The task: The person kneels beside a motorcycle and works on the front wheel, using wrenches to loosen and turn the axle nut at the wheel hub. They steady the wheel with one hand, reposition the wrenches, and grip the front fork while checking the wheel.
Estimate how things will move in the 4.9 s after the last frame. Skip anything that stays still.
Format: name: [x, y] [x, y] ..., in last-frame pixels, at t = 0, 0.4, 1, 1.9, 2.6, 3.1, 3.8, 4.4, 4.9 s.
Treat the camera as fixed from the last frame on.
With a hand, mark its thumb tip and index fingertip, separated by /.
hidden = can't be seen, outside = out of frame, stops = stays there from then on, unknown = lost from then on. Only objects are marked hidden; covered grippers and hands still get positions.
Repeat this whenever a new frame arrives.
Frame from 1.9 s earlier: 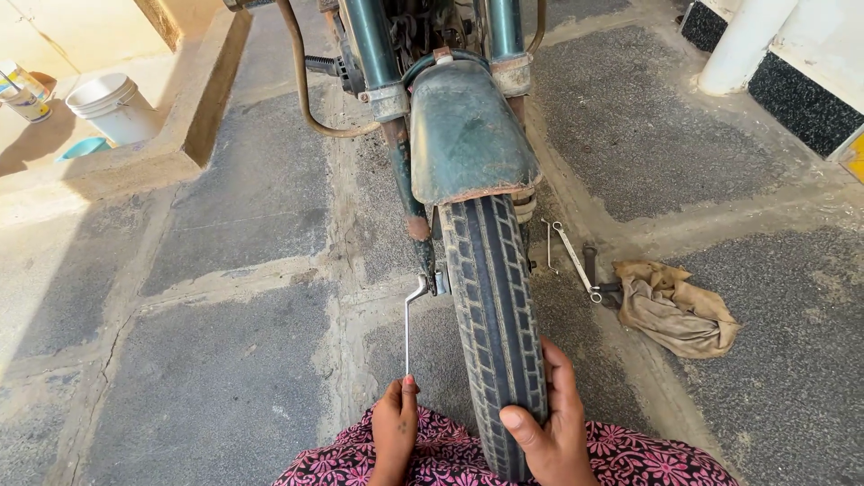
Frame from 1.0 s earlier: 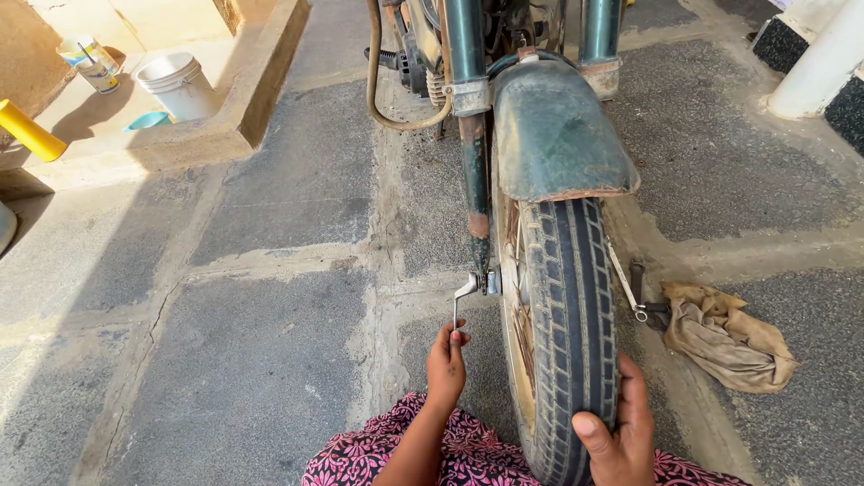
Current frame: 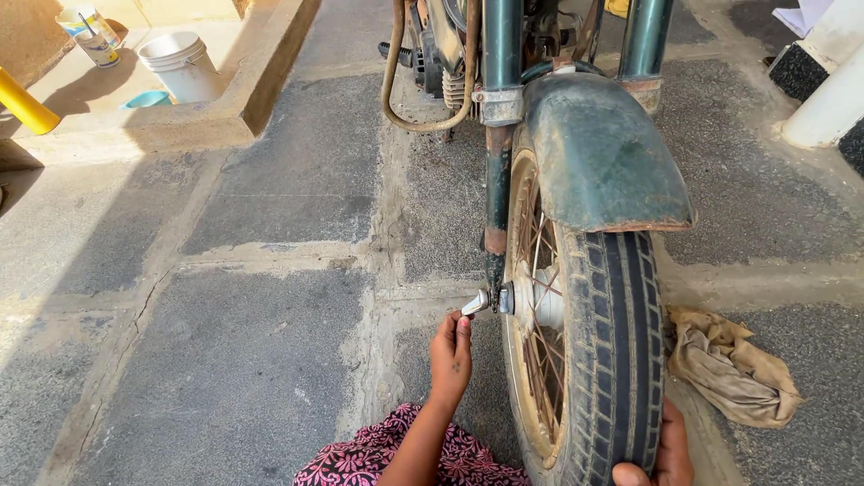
long silver offset ring wrench: [467, 311] [447, 320] [447, 351] hidden [463, 382] stops
motorcycle front wheel with treaded tyre: [594, 348] [588, 352] [591, 363] [509, 354] [575, 362] [538, 355] [606, 348] [586, 333] [577, 334]
left hand: [465, 318]/[471, 317] [446, 331]/[457, 334] [447, 355]/[441, 355] [475, 381]/[463, 366] [477, 393]/[460, 362] [471, 414]/[455, 319] [512, 222]/[472, 194] [511, 203]/[477, 153] [513, 214]/[486, 156]
right hand: [625, 449]/[645, 387] [617, 457]/[644, 397] [621, 467]/[644, 402] [475, 433]/[529, 371] [587, 453]/[620, 385] [698, 437]/[655, 366] [628, 436]/[682, 365] [565, 422]/[646, 374] [578, 420]/[637, 375]

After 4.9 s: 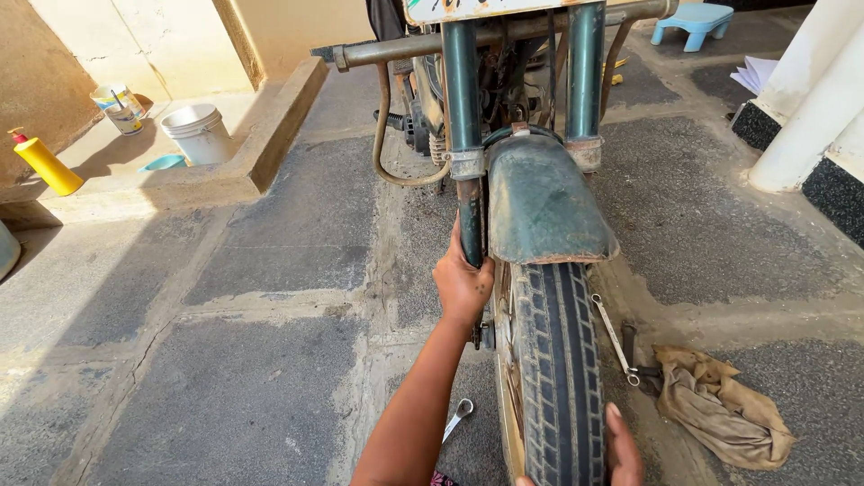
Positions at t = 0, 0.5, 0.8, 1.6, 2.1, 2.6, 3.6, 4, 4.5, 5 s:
motorcycle front wheel with treaded tyre: [553, 371] [560, 370] [561, 371] [546, 374] [550, 373] [572, 365] [571, 365] [558, 366] [539, 379] [533, 379]
left hand: [485, 259]/[458, 209] [488, 262]/[450, 206] [447, 167]/[394, 136] [479, 101]/[444, 72] [478, 102]/[445, 75] [482, 100]/[441, 74] [479, 102]/[439, 74] [474, 100]/[447, 80] stops
right hand: [558, 458]/[612, 410] [540, 461]/[619, 401] [619, 429]/[615, 404] [623, 415]/[597, 404] [615, 418]/[587, 414] [652, 409]/[638, 394] [656, 449]/[660, 393] [621, 452]/[624, 403] [609, 447]/[603, 423] [604, 439]/[586, 426]

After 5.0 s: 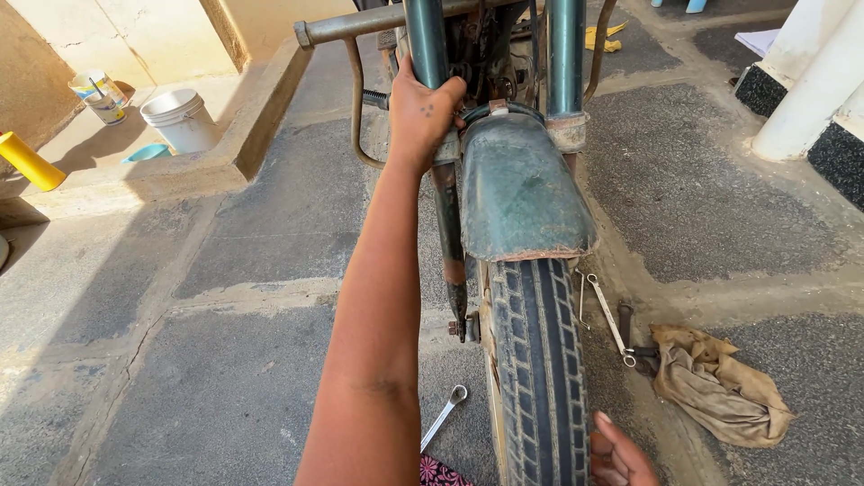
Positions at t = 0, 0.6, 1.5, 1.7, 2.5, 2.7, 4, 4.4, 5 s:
motorcycle front wheel with treaded tyre: [536, 371] [539, 370] [552, 371] [552, 371] [556, 373] [546, 372] [569, 370] [565, 371] [544, 372]
left hand: [458, 81]/[438, 60] [460, 84]/[434, 58] [455, 77]/[430, 57] [453, 75]/[430, 55] [461, 80]/[418, 47] [459, 80]/[411, 49] stops
right hand: [610, 432]/[592, 418] [614, 408]/[593, 431] [634, 459]/[635, 428] [635, 466]/[635, 443] [631, 463]/[631, 435] [630, 450]/[623, 415] [641, 444]/[632, 421] [640, 437]/[623, 416] outside/[607, 426]

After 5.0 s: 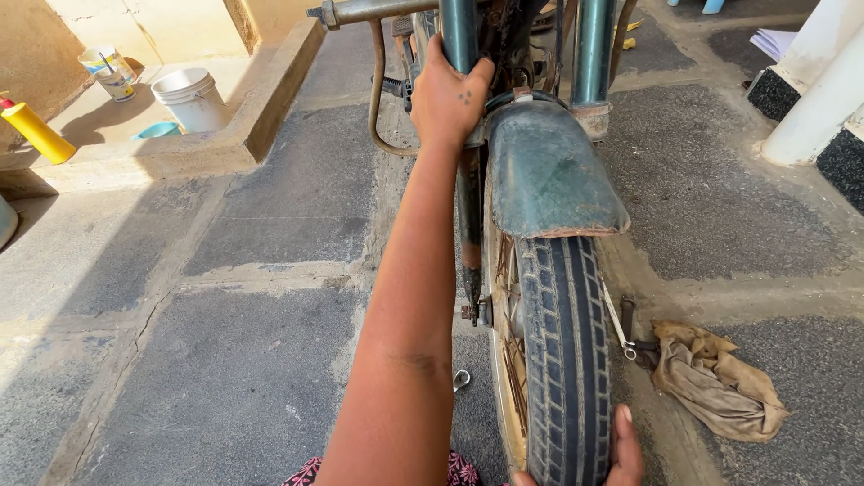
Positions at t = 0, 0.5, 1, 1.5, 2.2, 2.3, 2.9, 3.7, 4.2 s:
left hand: [487, 65]/[440, 35] [439, 207]/[423, 191] [483, 235]/[453, 215] [493, 238]/[457, 214] [494, 236]/[458, 212] [490, 237]/[460, 214] stops
right hand: [526, 464]/[617, 408] [520, 462]/[619, 405] [526, 462]/[620, 405] [537, 467]/[630, 410] [539, 469]/[646, 413] [518, 478]/[628, 424] [515, 471]/[600, 435] [528, 479]/[628, 420] [585, 469]/[631, 391]

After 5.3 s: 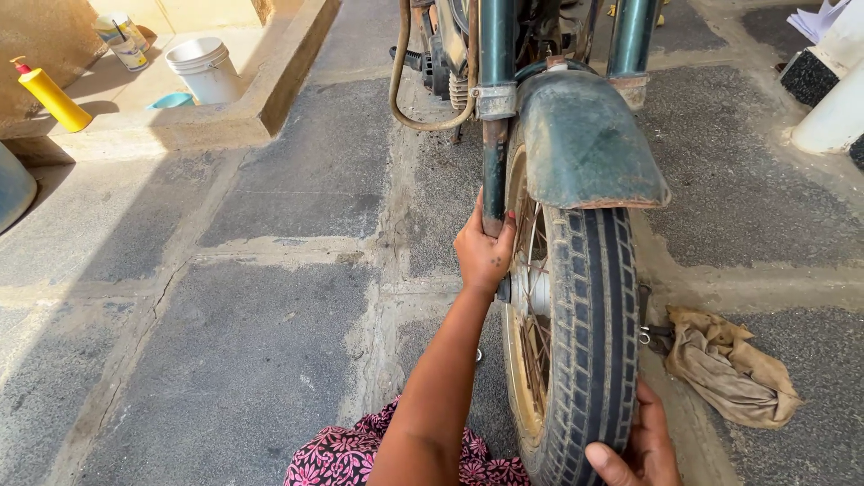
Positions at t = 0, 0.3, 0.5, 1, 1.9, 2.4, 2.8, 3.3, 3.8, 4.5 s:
left hand: [512, 213]/[485, 185] [514, 213]/[488, 189] [513, 214]/[489, 191] [511, 211]/[497, 198] [511, 211]/[500, 203] [510, 211]/[499, 204] [510, 210]/[500, 205] [511, 211]/[499, 202] [511, 211]/[493, 195] [512, 212]/[492, 191]
right hand: [595, 434]/[625, 374] [587, 446]/[616, 378] [587, 446]/[617, 378] [780, 412]/[771, 367] [653, 395]/[606, 375] [619, 439]/[596, 375] [618, 434]/[598, 377] stops

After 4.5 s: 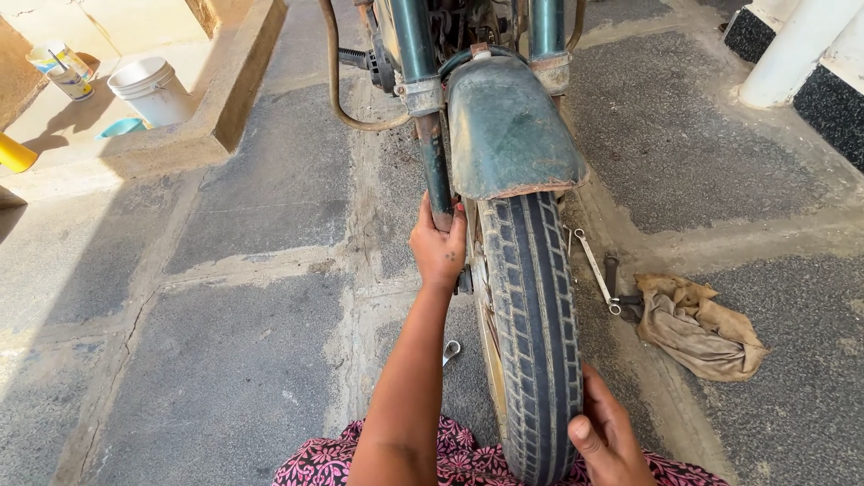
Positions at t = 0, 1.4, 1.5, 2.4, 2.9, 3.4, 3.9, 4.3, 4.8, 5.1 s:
left hand: [459, 205]/[438, 187] [454, 207]/[421, 184] [450, 207]/[421, 184] [436, 191]/[429, 174] [433, 193]/[426, 175] [456, 198]/[429, 173] [460, 201]/[441, 180] stops
right hand: [577, 414]/[564, 358] [588, 400]/[573, 350] [596, 400]/[575, 350] [575, 415]/[574, 359] [595, 409]/[586, 355] [611, 407]/[600, 352] [584, 417]/[580, 357] [610, 411]/[603, 353] [571, 456]/[595, 360] [563, 454]/[604, 349]

